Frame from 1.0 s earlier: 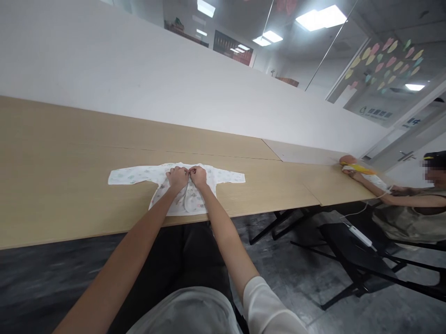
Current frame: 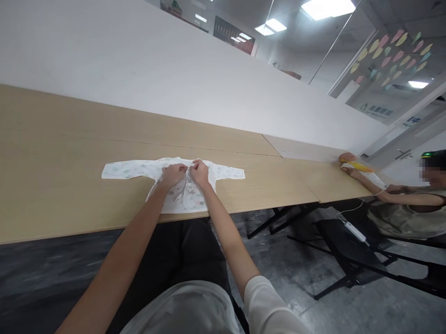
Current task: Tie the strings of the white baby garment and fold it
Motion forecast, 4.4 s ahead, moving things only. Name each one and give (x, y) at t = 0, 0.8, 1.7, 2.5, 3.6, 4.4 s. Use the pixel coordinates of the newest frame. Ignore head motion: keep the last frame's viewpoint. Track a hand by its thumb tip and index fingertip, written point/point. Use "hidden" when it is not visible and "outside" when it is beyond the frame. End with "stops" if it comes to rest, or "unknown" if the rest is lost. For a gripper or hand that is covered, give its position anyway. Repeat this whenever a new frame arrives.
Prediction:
left hand: (186, 168)/(188, 169) (186, 176)/(186, 178) (186, 186)/(184, 188) (186, 185)/(183, 190) (185, 188)/(188, 187) (181, 170)/(185, 171)
right hand: (193, 168)/(191, 163) (193, 177)/(189, 178) (189, 187)/(187, 189) (190, 190)/(190, 194) (188, 185)/(187, 183) (191, 165)/(190, 167)

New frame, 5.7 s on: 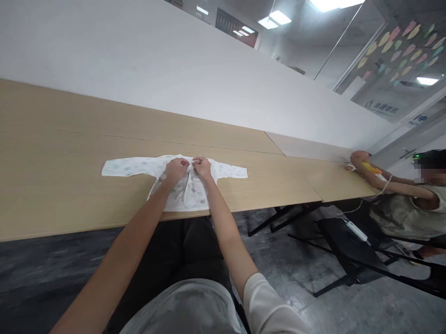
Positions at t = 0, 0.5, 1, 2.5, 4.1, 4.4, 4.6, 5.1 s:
right hand: (195, 164)/(191, 160) (193, 166)/(188, 161) (190, 165)/(189, 161) (193, 164)/(195, 163) (185, 169)/(188, 172) (191, 170)/(190, 173) (193, 171)/(189, 169) (194, 171)/(190, 166)

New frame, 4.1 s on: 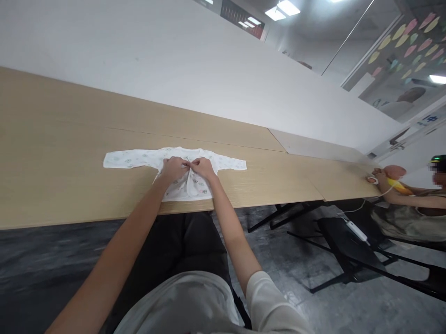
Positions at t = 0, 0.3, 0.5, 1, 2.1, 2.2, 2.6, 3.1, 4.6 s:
right hand: (187, 164)/(190, 167) (192, 165)/(192, 168) (195, 166)/(191, 164) (196, 166)/(192, 161) (194, 165)/(191, 161) (194, 165)/(193, 160) (193, 165)/(192, 164) (185, 170)/(193, 175) (190, 176)/(191, 170)

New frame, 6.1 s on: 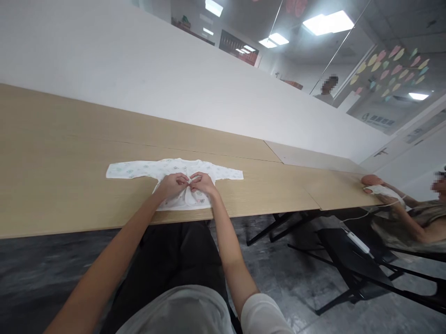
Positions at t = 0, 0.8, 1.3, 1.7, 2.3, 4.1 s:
white patterned baby garment: (185, 183) (186, 183) (189, 183) (188, 182) (186, 182) (188, 138)
left hand: (188, 184)/(188, 182) (185, 182)/(187, 180) (191, 176)/(190, 174) (189, 178)/(189, 177) (185, 195)/(186, 177) (147, 127)/(141, 125)
right hand: (190, 186)/(190, 180) (189, 186)/(194, 182) (184, 203)/(186, 202) (189, 204)/(188, 206) (193, 201)/(193, 205) unknown

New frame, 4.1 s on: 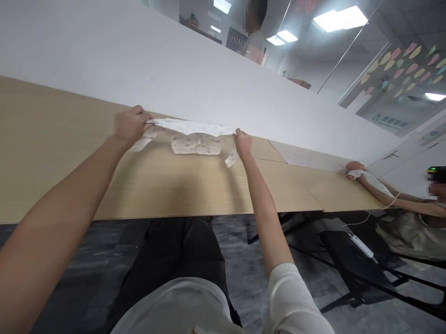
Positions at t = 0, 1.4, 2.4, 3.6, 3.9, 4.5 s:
white patterned baby garment: (194, 135) (193, 176) stops
left hand: (155, 123)/(149, 121) (137, 183)/(142, 177) (139, 184)/(140, 177) (141, 186)/(141, 177) (130, 182)/(128, 170) (118, 178)/(113, 170)

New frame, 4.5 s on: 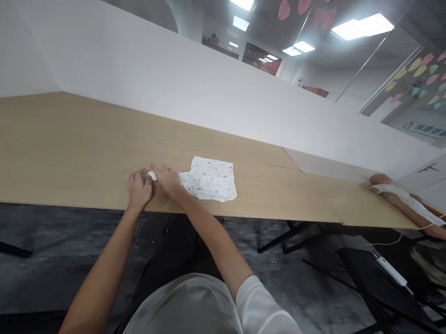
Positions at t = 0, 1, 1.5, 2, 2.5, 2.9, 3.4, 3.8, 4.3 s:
white patterned baby garment: (211, 179) (210, 178) (210, 178) (211, 178) (211, 178) (211, 177) (211, 178) (210, 181) (206, 172)
left hand: (149, 176)/(145, 169) (163, 181)/(159, 179) (172, 181)/(172, 177) (194, 182)/(195, 181) (192, 185)/(195, 182) (188, 181)/(193, 179) (187, 190)/(193, 188) (189, 187)/(193, 186) unknown
right hand: (159, 174)/(154, 166) (223, 182)/(224, 191) (222, 182)/(223, 181) (226, 181)/(221, 180) (224, 183)/(219, 182) (241, 188)/(232, 185) (236, 193)/(228, 191) (236, 190)/(229, 186) (229, 172)/(228, 170)

